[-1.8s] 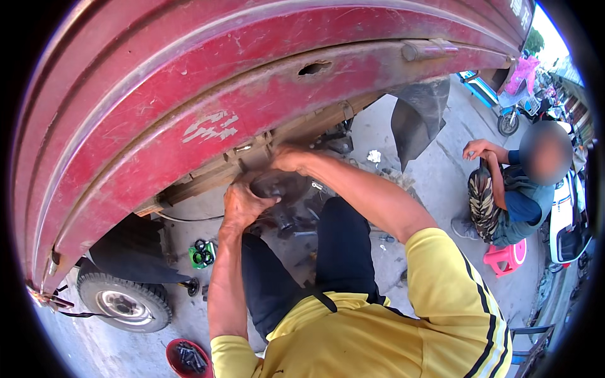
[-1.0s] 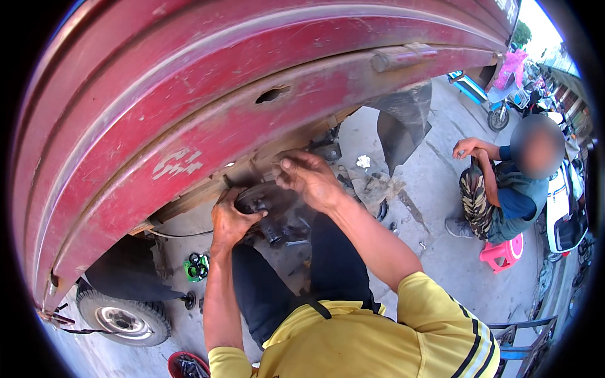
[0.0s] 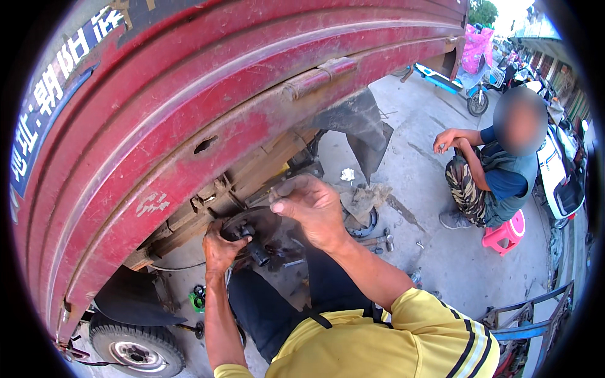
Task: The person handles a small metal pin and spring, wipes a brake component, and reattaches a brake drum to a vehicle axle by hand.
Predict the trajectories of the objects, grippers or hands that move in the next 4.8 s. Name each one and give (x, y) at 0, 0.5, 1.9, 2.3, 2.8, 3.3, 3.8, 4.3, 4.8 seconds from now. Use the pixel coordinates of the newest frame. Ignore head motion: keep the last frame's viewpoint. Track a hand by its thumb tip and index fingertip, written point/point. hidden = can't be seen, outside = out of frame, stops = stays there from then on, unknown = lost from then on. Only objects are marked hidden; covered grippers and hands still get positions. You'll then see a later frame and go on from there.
small metal threaded pin: (273, 193) (286, 185) hidden hidden hidden hidden hidden hidden hidden
orange stool with grey seat: hidden hidden outside outside (397, 366) (336, 348) hidden hidden hidden
left hand: (246, 239)/(229, 223) (248, 239)/(231, 223) (280, 235)/(270, 218) (297, 239)/(289, 224) (294, 238)/(286, 225) (296, 244)/(282, 226) (458, 274)/(458, 257) (462, 272)/(461, 257) (458, 269)/(456, 253)
right hand: (277, 208)/(282, 191) (300, 192)/(291, 187) outside outside (373, 366)/(372, 366) (401, 340)/(398, 339) unknown

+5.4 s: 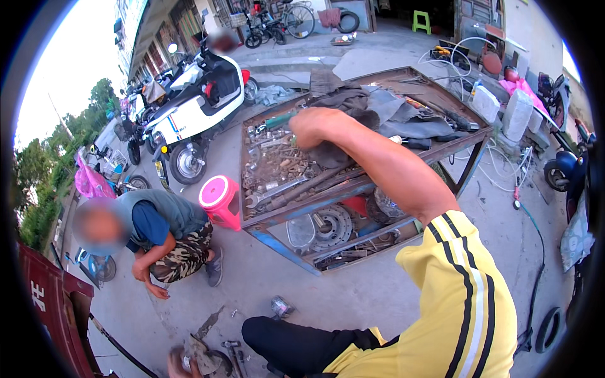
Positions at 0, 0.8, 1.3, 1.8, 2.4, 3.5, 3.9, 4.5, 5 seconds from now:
dark grey rag: (340, 115) (349, 106) (349, 104) (349, 102) (348, 104) (356, 95) (353, 101) stops
left hand: (192, 356)/(180, 347) (284, 158)/(285, 147) (268, 156)/(265, 160) (281, 167)/(284, 156) (263, 163)/(261, 156) (270, 163)/(274, 153) (275, 156)/(284, 147) (274, 158)/(273, 151) (277, 155)/(271, 149)
right hand: (307, 140)/(307, 137) (308, 134)/(307, 123) (314, 135)/(308, 128) (312, 135)/(309, 128) (316, 140)/(314, 132) (330, 132)/(329, 126) (320, 132)/(313, 127) (307, 141)/(305, 136) (303, 142)/(300, 138)

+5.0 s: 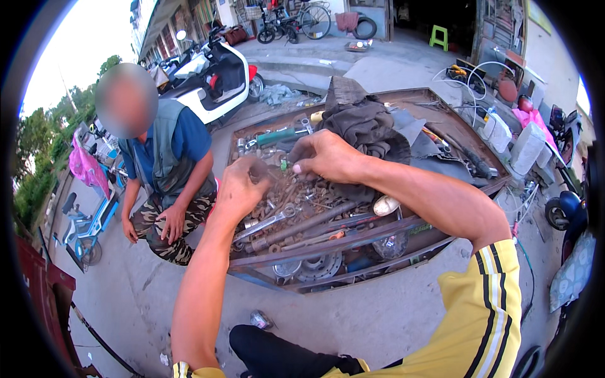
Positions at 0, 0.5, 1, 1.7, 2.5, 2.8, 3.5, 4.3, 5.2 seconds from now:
left hand: (266, 179)/(259, 170) (276, 175)/(275, 169) (277, 180)/(272, 171) (277, 178)/(276, 161) (277, 179)/(275, 163) (278, 179)/(275, 163) (277, 180)/(275, 163) (274, 171)/(272, 172) (279, 189)/(276, 179)
right hand: (296, 168)/(294, 162) (289, 173)/(287, 170) (286, 170)/(283, 171) (286, 170)/(282, 170) (287, 174)/(285, 173) (287, 174)/(285, 173) (287, 173)/(283, 174) (281, 173)/(278, 169) (315, 138)/(311, 129)

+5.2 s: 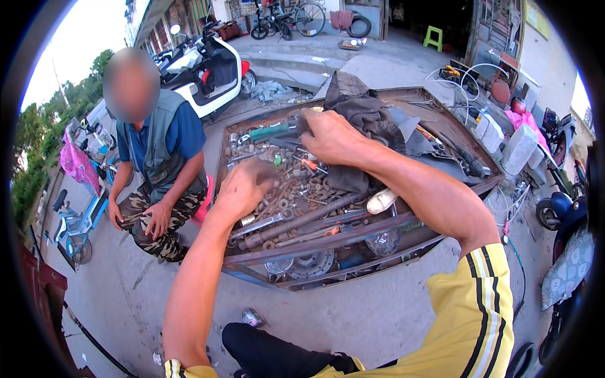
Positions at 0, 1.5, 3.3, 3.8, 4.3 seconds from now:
dark grey rag: (364, 118) (354, 135) stops
left hand: (273, 184)/(270, 174) (251, 218)/(245, 220) (259, 237)/(257, 234) (237, 236)/(235, 235) (218, 223)/(218, 226)
right hand: (311, 133)/(306, 124) (302, 191)/(294, 155) (308, 150)/(310, 144) (309, 210)/(303, 199) (255, 194)/(257, 173)

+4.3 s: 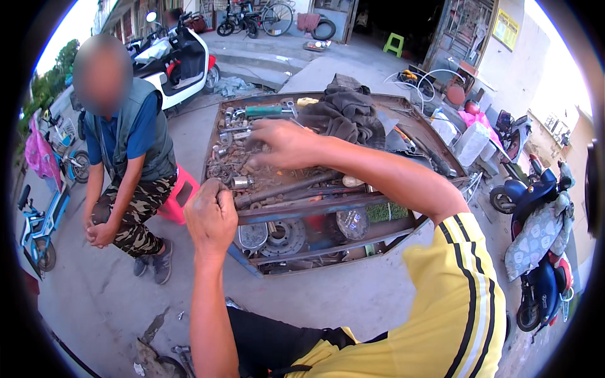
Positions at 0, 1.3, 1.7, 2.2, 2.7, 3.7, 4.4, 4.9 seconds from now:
left hand: (221, 191)/(221, 195) (200, 192)/(210, 196) (201, 190)/(209, 193) (199, 185)/(208, 185) (192, 175)/(196, 167) (175, 358)/(173, 352) outside outside
right hand: (254, 165)/(253, 147) (255, 159)/(249, 155) (250, 173)/(245, 166) (240, 188)/(243, 175) (234, 174)/(233, 164) (266, 112)/(266, 104) outside outside

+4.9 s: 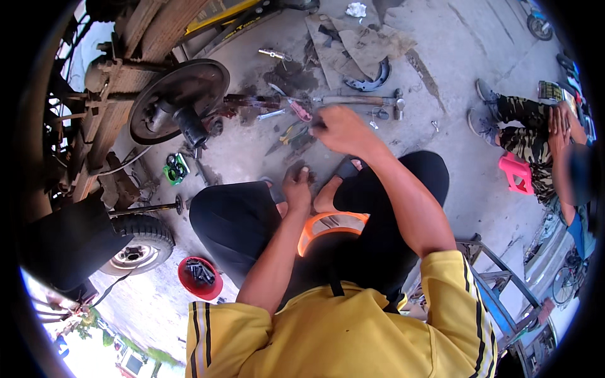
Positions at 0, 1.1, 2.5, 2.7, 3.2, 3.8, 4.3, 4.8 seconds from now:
small metal threaded pin: hidden (260, 263) (221, 162) (224, 159) (229, 165) (232, 158) stops
small silver nut: hidden (232, 225) (207, 166) (210, 163) (218, 160) (222, 162) stops
left hand: (302, 169)/(299, 164) (236, 234)/(225, 222) (215, 177)/(207, 164) (217, 172)/(210, 158) (221, 170)/(220, 157) (231, 168)/(222, 150) (241, 169)/(234, 160) (229, 171)/(226, 157)
right hand: (314, 130)/(322, 123) (278, 267)/(260, 249) (233, 170)/(226, 157) (235, 166)/(230, 155) (241, 171)/(235, 158) (236, 151)/(256, 157) (243, 160)/(266, 155) (250, 170)/(252, 154)

